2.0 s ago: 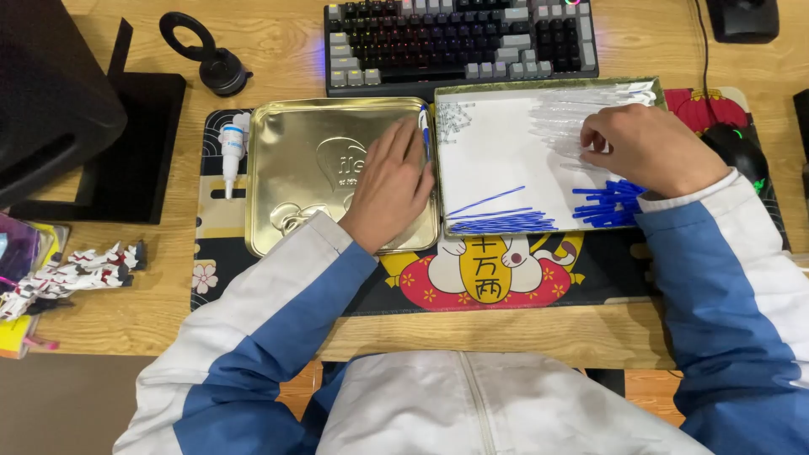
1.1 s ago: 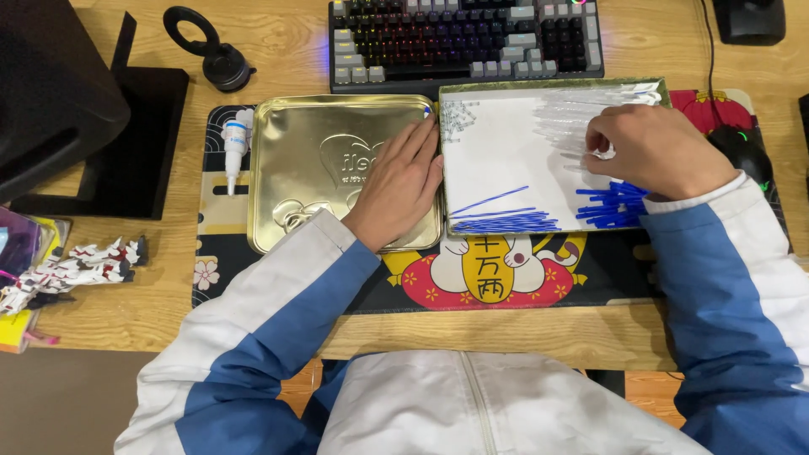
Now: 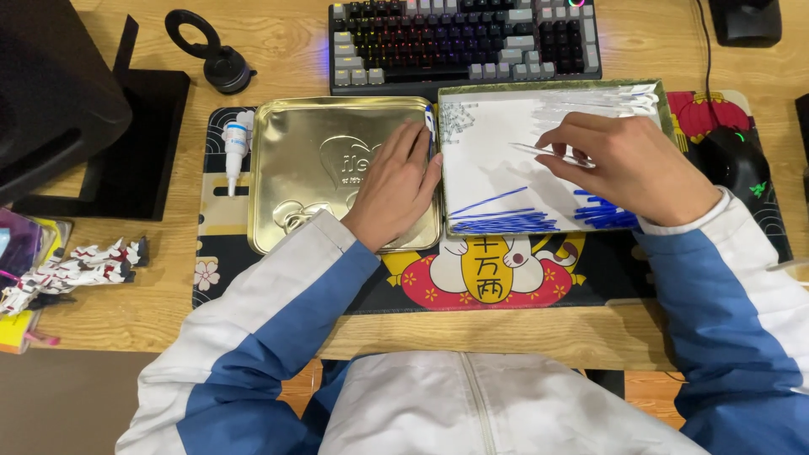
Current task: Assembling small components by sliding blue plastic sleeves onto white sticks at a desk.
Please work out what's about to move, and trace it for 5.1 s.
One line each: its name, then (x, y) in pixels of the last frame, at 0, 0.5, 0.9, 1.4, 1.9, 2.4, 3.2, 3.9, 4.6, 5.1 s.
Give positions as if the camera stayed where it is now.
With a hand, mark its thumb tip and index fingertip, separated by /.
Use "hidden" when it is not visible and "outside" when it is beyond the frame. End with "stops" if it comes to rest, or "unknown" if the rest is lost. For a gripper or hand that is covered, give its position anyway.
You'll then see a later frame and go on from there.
clear pen barrel with white clip: (554, 154) (520, 182) (496, 193) (477, 153) (478, 154) (477, 153) (476, 152) (474, 147) (469, 144) (467, 144)
left hand: (439, 159)/(428, 128) (440, 156)/(450, 127) (466, 198)/(480, 184) (436, 172)/(445, 157) (437, 173)/(446, 158) (437, 173)/(445, 160) (438, 173)/(444, 161) (435, 169)/(442, 157) (433, 169)/(437, 154) (432, 169)/(434, 156)
right hand: (543, 160)/(544, 150) (512, 186)/(514, 179) (482, 194)/(477, 189) (484, 169)/(473, 152) (471, 183)/(465, 150) (464, 171)/(473, 158) (484, 155)/(483, 145) (498, 149)/(502, 139) (511, 138)/(508, 122) (714, 152)/(738, 125)

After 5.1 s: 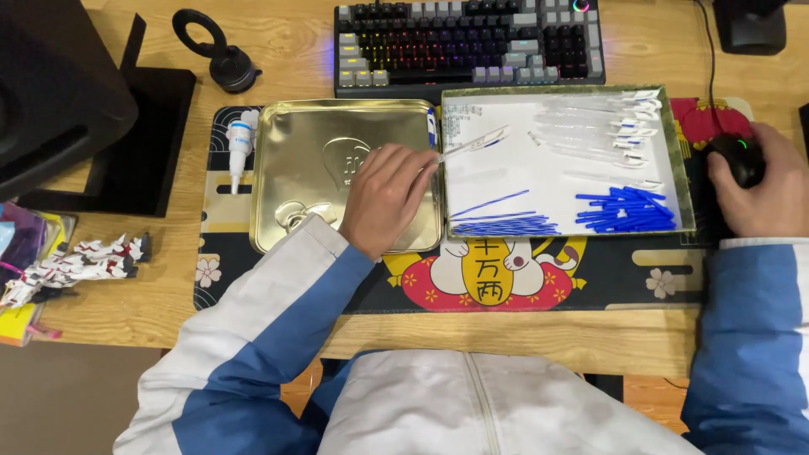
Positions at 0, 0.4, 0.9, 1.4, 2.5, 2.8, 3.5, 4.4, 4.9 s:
black computer mouse: (738, 164) (733, 170) (721, 172) (716, 172) (725, 172) (723, 186) stops
right hand: (716, 157)/(740, 129) (713, 174)/(750, 148) (698, 176)/(730, 141) (694, 177)/(735, 144) (707, 181)/(742, 139) (690, 157)/(691, 133) (458, 190)/(449, 156) (489, 166)/(486, 154) (516, 114)/(513, 109)

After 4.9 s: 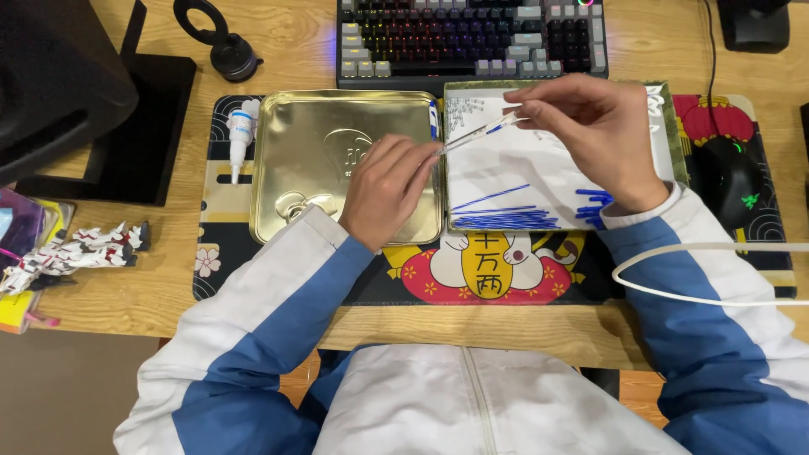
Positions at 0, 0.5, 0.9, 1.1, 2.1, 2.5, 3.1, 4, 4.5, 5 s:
clear pen barrel with white clip: (478, 134) (486, 148) (481, 148) (489, 150) (488, 154) stops
black computer mouse: (731, 179) (731, 179) (731, 179) (731, 179) (723, 167) (718, 167) (718, 165) (727, 168) (715, 169) (715, 164)
left hand: (435, 163)/(439, 144) (444, 172)/(453, 162) (443, 175)/(452, 162) (446, 178)/(453, 163) (449, 176)/(456, 162) stops
right hand: (521, 105)/(519, 100) (519, 125)/(520, 124) (552, 128)/(551, 106) (699, 113)/(707, 95) (701, 158)/(745, 141) (698, 167)/(730, 133) (700, 171)/(719, 135) (707, 169)/(739, 144) (696, 173)/(724, 140) (693, 166)/(720, 134)

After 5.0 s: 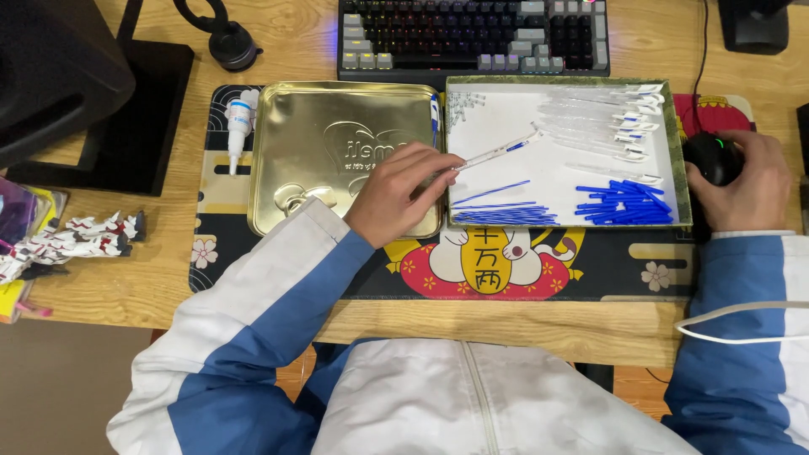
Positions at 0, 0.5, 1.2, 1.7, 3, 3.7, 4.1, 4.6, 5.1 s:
right hand: (690, 167)/(718, 136) (698, 167)/(741, 144) (695, 172)/(740, 146) (700, 174)/(748, 154) (696, 171)/(740, 145) (695, 169)/(727, 137) (692, 171)/(726, 136) (705, 149)/(734, 128) (720, 149)/(735, 139)

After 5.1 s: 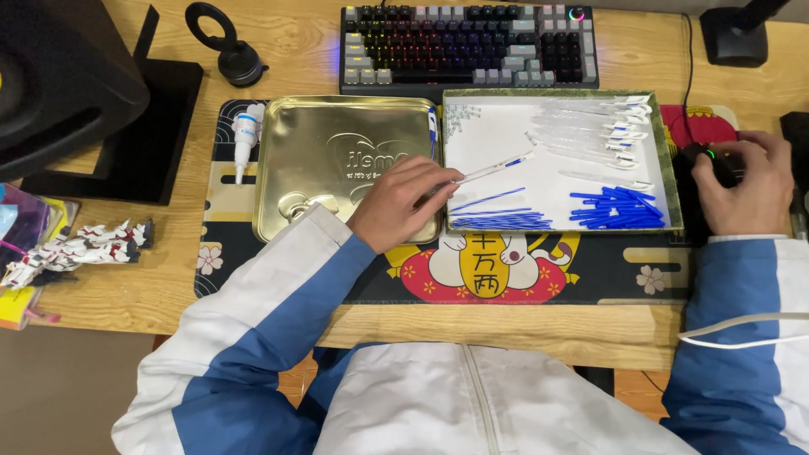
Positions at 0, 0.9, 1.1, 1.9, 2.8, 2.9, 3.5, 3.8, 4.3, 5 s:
clear pen barrel with white clip: (490, 169) (490, 171) (492, 171) (493, 171) (487, 160) (484, 153) (410, 105) (423, 107) (438, 108) (475, 138)
black computer mouse: (709, 174) (705, 173) (707, 175) (740, 175) (741, 183) stops
thin blue pen refill: (488, 200) (488, 200) (488, 200) (488, 200) (488, 200) (488, 200) (488, 200) (493, 212) (511, 154) (589, 100)
left hand: (453, 191)/(460, 175) (454, 191)/(461, 177) (454, 191)/(461, 177) (456, 191)/(463, 177) (449, 184)/(456, 170) (447, 177)/(452, 162) (419, 142)/(430, 138) (422, 147)/(432, 139) (430, 152)/(439, 148) (436, 157)/(446, 149)
right hand: (706, 157)/(720, 148) (686, 177)/(713, 141) (691, 176)/(726, 153) (719, 175)/(761, 149) (578, 175)/(580, 160) (555, 166)/(553, 153) (512, 182)/(509, 170) (507, 218)/(506, 212) (527, 170)/(517, 170) (614, 90)/(589, 104)

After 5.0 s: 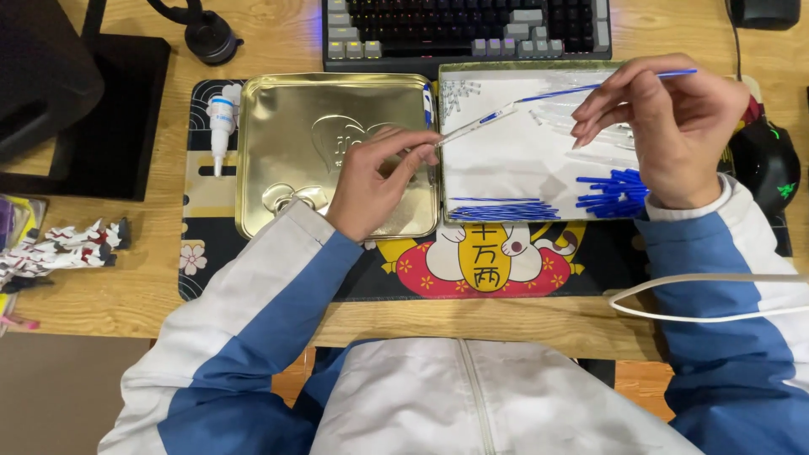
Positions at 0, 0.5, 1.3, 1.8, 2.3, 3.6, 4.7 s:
clear pen barrel with white clip: (473, 126) (477, 141) (470, 142) (468, 142) (478, 151) (473, 152) (479, 174)
thin blue pen refill: (607, 86) (520, 131) (462, 147) (460, 145) (467, 155) (464, 153) (471, 175)
short blue plastic sleeve: hidden hidden hidden (602, 205) (540, 150) (525, 144) (506, 173)
left hand: (429, 149)/(441, 139) (431, 155)/(446, 144) (430, 167)/(441, 151) (430, 165)/(440, 149) (430, 171)/(447, 159) (423, 162)/(436, 153) (429, 172)/(443, 167)
right hand: (638, 74)/(605, 88) (547, 132)/(523, 130) (595, 213)/(589, 204) (597, 213)/(595, 213) (525, 156)/(517, 140) (532, 157)/(516, 134) (528, 184)/(502, 160)

